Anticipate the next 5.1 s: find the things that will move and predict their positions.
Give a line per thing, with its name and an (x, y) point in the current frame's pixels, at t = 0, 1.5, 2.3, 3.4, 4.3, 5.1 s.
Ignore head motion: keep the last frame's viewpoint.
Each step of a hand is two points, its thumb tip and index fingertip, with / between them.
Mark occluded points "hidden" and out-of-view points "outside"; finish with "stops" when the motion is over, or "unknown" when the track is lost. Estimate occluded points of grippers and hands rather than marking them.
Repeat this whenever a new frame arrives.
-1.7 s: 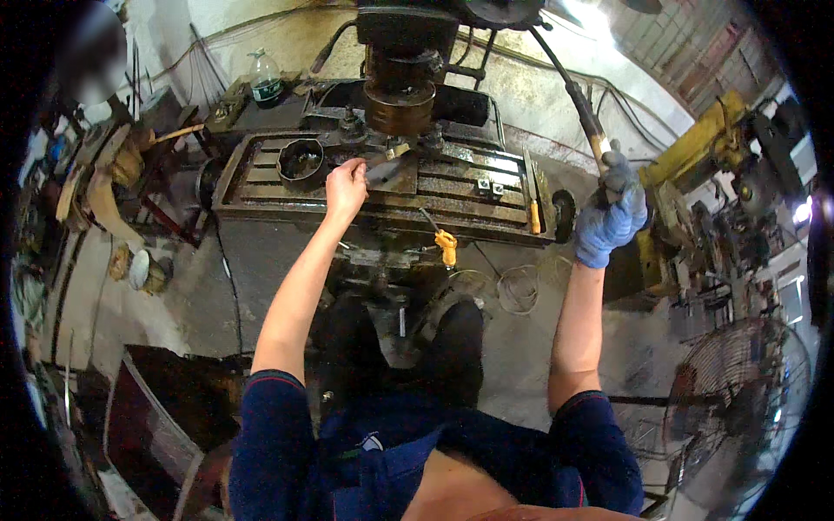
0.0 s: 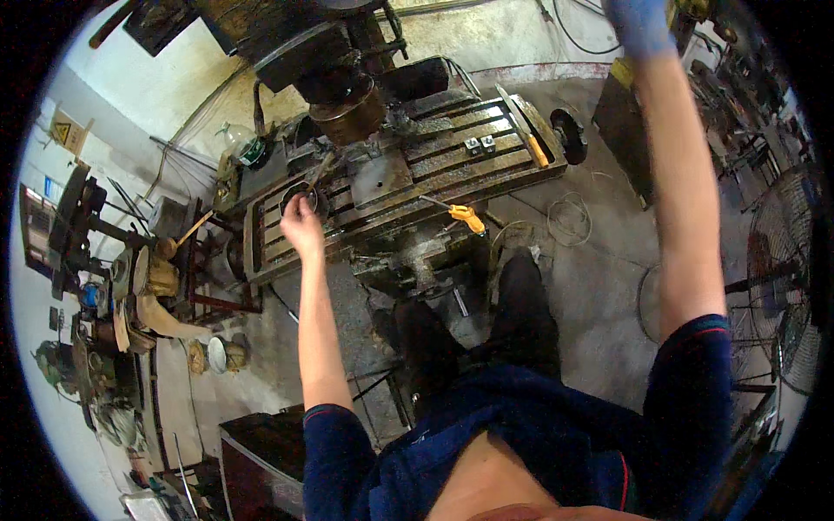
yellow air blow gun: (465, 216) (396, 171) (453, 290) (418, 348) (425, 327) (410, 326)
wooden-handled brush: (317, 178) (286, 214) stops
small metal block: hidden hidden hidden hidden outside (233, 391)
left hand: (296, 209)/(295, 205) (335, 336)/(336, 333) (387, 292)/(393, 291) outside outside (232, 397)/(230, 382)
right hand: outside (409, 188)/(425, 177) (467, 316)/(488, 299) (439, 361)/(446, 350) (445, 340)/(450, 332) (428, 344)/(420, 328)

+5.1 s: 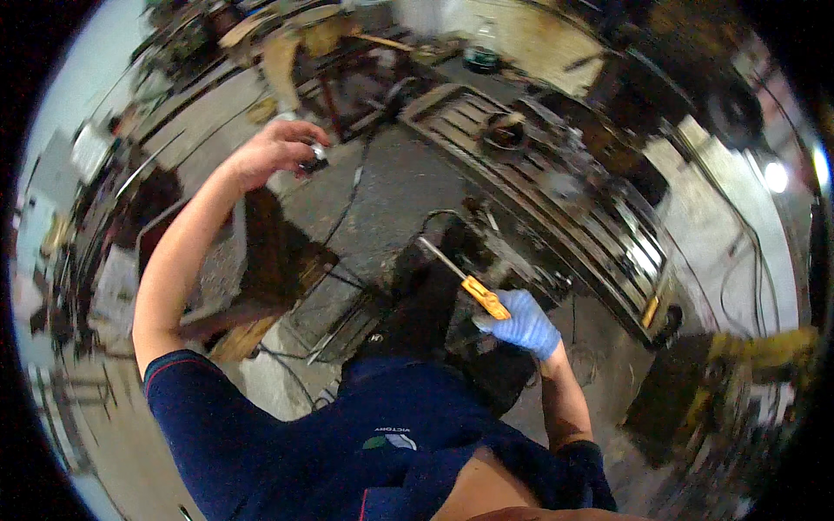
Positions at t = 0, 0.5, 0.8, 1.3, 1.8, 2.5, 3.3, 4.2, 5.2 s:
yellow air blow gun: (483, 297) (541, 312) (606, 268) (573, 280) stops
long machine feed lever: hidden hidden hidden hidden hidden (776, 234) (758, 246) (745, 250) (764, 254)
small metal block: (314, 158) (491, 220) (538, 195) (560, 183) (579, 172) (574, 171) (563, 168) hidden hidden
left hand: (309, 160)/(322, 150) (495, 217)/(498, 218) (539, 203)/(538, 196) (556, 186)/(559, 177) (576, 181)/(576, 172) (576, 179)/(568, 168) (564, 177)/(559, 167) (191, 177)/(189, 169) (172, 321)/(166, 319)
right hand: (478, 323)/(481, 306) (534, 330)/(547, 332) (585, 283)/(589, 280) (565, 288)/(578, 285) (590, 325)/(599, 319) unknown

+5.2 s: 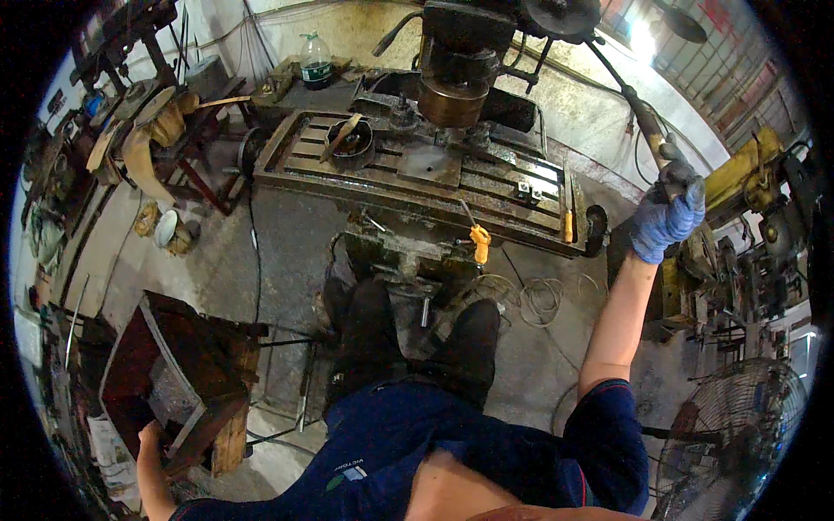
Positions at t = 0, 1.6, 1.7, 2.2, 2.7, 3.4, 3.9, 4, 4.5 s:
yellow air blow gun: (480, 240) (480, 239) (479, 236) (531, 236) (379, 299) (462, 162) (453, 239) (467, 250) (474, 233)
long machine feed lever: (646, 122) (690, 46) stops
small metal block: hidden (350, 225) (354, 219) (315, 225) (326, 263) (329, 256) (379, 210) (395, 198) (416, 153)
left hand: (168, 457)/(163, 458) (321, 223)/(329, 212) (331, 220)/(340, 207) (303, 228)/(304, 221) (320, 249)/(322, 247) (322, 245)/(320, 251) (375, 209)/(376, 209) (393, 192)/(391, 193) (414, 161)/(413, 151)
right hand: (694, 185)/(673, 175) (486, 260)/(487, 258) (476, 253)/(479, 254) (508, 252)/(522, 240) (383, 318)/(416, 315) (461, 184)/(479, 190) (459, 260)/(479, 262) (468, 269)/(487, 268) (469, 243)/(480, 241)

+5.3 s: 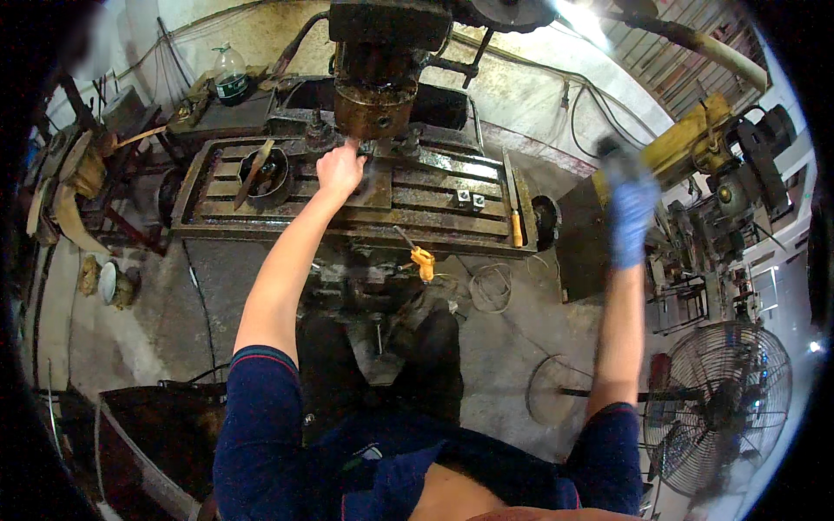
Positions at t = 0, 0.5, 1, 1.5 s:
long machine feed lever: (697, 42) (638, 109) (635, 116) (620, 124)
right hand: (608, 166)/(613, 146) (721, 194)/(696, 168) (704, 188)/(674, 176) (675, 196)/(658, 178)

